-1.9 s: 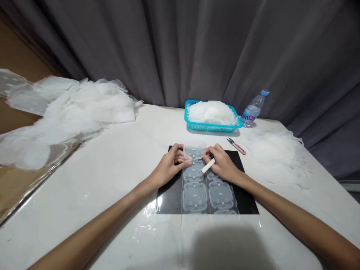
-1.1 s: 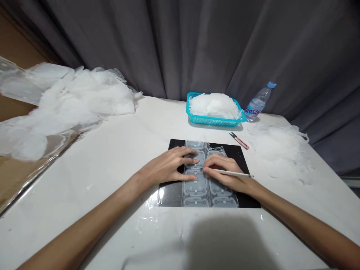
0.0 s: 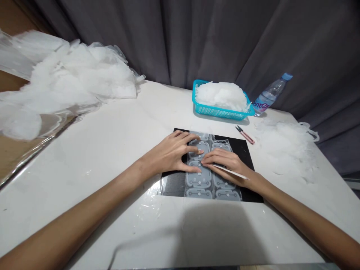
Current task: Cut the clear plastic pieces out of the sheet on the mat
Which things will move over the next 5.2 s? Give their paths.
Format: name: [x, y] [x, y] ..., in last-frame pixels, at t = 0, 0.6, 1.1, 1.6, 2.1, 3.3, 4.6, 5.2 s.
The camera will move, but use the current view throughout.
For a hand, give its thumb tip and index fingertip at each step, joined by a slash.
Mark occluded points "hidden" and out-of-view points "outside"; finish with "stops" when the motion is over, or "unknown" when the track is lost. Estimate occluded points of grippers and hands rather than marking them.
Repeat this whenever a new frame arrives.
white craft knife: [227, 171] [231, 167] [230, 170] [235, 165] [231, 168] [226, 174] [231, 172] [224, 160]
left hand: [202, 173]/[201, 153] [200, 172]/[201, 152] [200, 171]/[199, 152] [201, 172]/[200, 152] [201, 171]/[199, 152] [199, 165]/[201, 151] [196, 146]/[184, 155] [198, 144]/[188, 150]
right hand: [208, 168]/[201, 167] [213, 166]/[207, 166] [212, 166]/[205, 166] [215, 164]/[211, 165] [213, 165]/[207, 165] [205, 164]/[200, 158] [209, 166]/[199, 159] [211, 149]/[207, 145]

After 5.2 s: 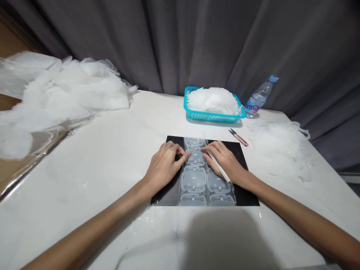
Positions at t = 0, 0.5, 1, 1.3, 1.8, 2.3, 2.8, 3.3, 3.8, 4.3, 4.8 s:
white craft knife: [218, 166] [218, 166] [220, 165] [219, 163] [219, 163] [226, 159] [228, 163] [223, 168] [222, 164] [218, 165] [214, 163]
left hand: [191, 152]/[182, 157] [201, 164]/[193, 151] [201, 153]/[196, 151] [200, 154]/[196, 151] [203, 156]/[198, 151] [201, 153]/[197, 149] [202, 153]/[196, 150] [204, 159]/[198, 153] [203, 156]/[196, 150] [204, 156]/[197, 150] [207, 160]/[198, 151]
right hand: [205, 155]/[201, 151] [203, 156]/[201, 150] [209, 149]/[204, 146] [207, 151]/[204, 149] [207, 150]/[206, 149] [204, 154]/[209, 152] [205, 161]/[212, 153] [205, 163]/[211, 155] [205, 164]/[211, 153] [204, 166]/[210, 154] [205, 160]/[210, 152]

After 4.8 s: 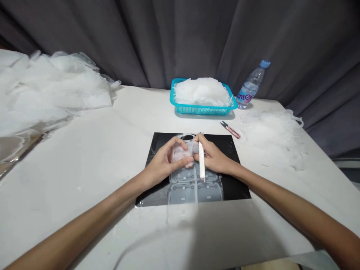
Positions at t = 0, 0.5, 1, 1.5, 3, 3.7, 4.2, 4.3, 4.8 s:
white craft knife: [202, 160] [207, 159] [202, 161] [207, 153] [200, 158] [187, 156] [191, 141] [196, 130] [190, 155]
clear molded plastic sheet: [196, 171] [193, 171] [195, 172] [193, 171] [194, 177] [193, 176] [192, 175] stops
clear rounded plastic piece: [182, 154] [179, 151] [180, 155] [178, 152] [180, 147] [174, 147] [177, 138] [181, 136] [178, 143]
left hand: [192, 158]/[184, 149] [188, 154]/[181, 148] [190, 157]/[180, 150] [186, 150]/[174, 144] [178, 164]/[184, 151] [176, 162]/[177, 153] [177, 163]/[174, 156] [177, 165]/[175, 157] [171, 145]/[177, 149]
right hand: [193, 157]/[197, 149] [190, 162]/[197, 149] [194, 156]/[196, 148] [191, 153]/[195, 147] [189, 157]/[182, 156] [177, 156]/[173, 156] [178, 138]/[177, 139] [184, 129]/[182, 131] [178, 156]/[172, 150]

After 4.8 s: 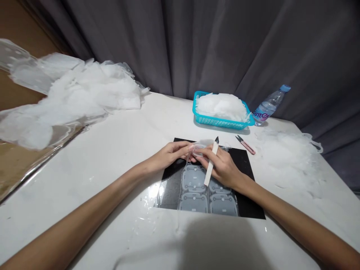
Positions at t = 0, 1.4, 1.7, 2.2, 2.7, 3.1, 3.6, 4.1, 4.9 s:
white craft knife: [211, 162] [215, 151] [214, 153] [234, 156] [220, 169] [222, 168] [224, 165] [222, 166] [218, 166]
clear rounded plastic piece: [201, 149] [200, 149] [199, 153] [203, 161] [196, 157] [196, 162] [202, 159] [200, 160] [200, 163]
left hand: [196, 150]/[199, 154] [199, 153]/[201, 154] [204, 160]/[202, 160] [202, 156]/[199, 154] [198, 154]/[192, 154] [200, 160]/[200, 154] [205, 163]/[205, 159] [201, 160]/[204, 157] [203, 163]/[203, 165]
right hand: [200, 161]/[195, 155] [199, 151]/[201, 153] [203, 148]/[206, 151] [214, 147]/[212, 139] [204, 165]/[206, 161] [206, 161]/[205, 160] [209, 154]/[207, 158] [206, 156]/[204, 158] [207, 160]/[204, 160]

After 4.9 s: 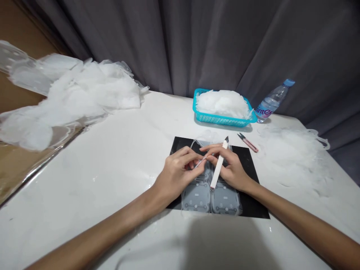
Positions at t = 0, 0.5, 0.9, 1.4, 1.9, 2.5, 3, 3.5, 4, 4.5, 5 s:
white craft knife: [219, 164] [217, 165] [219, 168] [221, 166] [219, 165] [221, 164] [217, 166] [223, 166] [228, 166] [231, 166] [314, 138]
clear rounded plastic piece: [200, 161] [193, 155] [198, 159] [200, 159] [197, 157] [201, 156] [195, 161] [199, 158] [206, 160] [206, 155] [202, 168]
left hand: [204, 162]/[204, 164] [195, 151]/[194, 151] [200, 159]/[201, 157] [198, 156]/[198, 157] [198, 158]/[199, 157] [198, 159]/[201, 160] [198, 153]/[199, 154] [199, 157]/[201, 155] [200, 158]/[201, 160] [203, 161]/[203, 151] [207, 184]/[215, 168]
right hand: [208, 158]/[205, 159] [205, 157]/[203, 157] [207, 157]/[200, 156] [206, 156]/[203, 155] [206, 155]/[202, 156] [209, 153]/[202, 154] [203, 160]/[203, 156] [208, 158]/[206, 155] [213, 157]/[211, 156] [218, 154]/[218, 153] [306, 123]/[304, 127]

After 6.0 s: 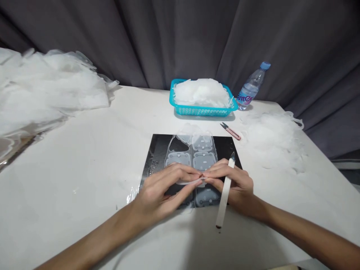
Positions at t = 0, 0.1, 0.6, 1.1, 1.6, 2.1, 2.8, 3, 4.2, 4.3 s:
white craft knife: [226, 192] [226, 193] [227, 193] [227, 192] [226, 150] stops
pink thread snips: [231, 131] [231, 131] [231, 131] [231, 131] [231, 131] [233, 131] [231, 145] [219, 163] [212, 175] [211, 175]
clear rounded plastic piece: [192, 181] [193, 181] [194, 182] [190, 181] [189, 179] [192, 180] [184, 183] [187, 182] [196, 183] [195, 183]
left hand: [196, 185]/[201, 184] [197, 185]/[201, 184] [196, 186]/[199, 185] [195, 186]/[200, 183] [191, 183]/[199, 178] [191, 186]/[201, 181] [192, 185]/[194, 181] [192, 185]/[198, 181] [186, 194]/[204, 191] [186, 194]/[203, 190]
right hand: [206, 182]/[204, 180] [207, 181]/[205, 180] [208, 183]/[206, 181] [207, 178]/[205, 174] [233, 137]/[230, 127] [234, 133]/[230, 129] [230, 144]/[223, 145] [220, 166]/[209, 163] [213, 176]/[205, 177] [213, 176]/[205, 177]

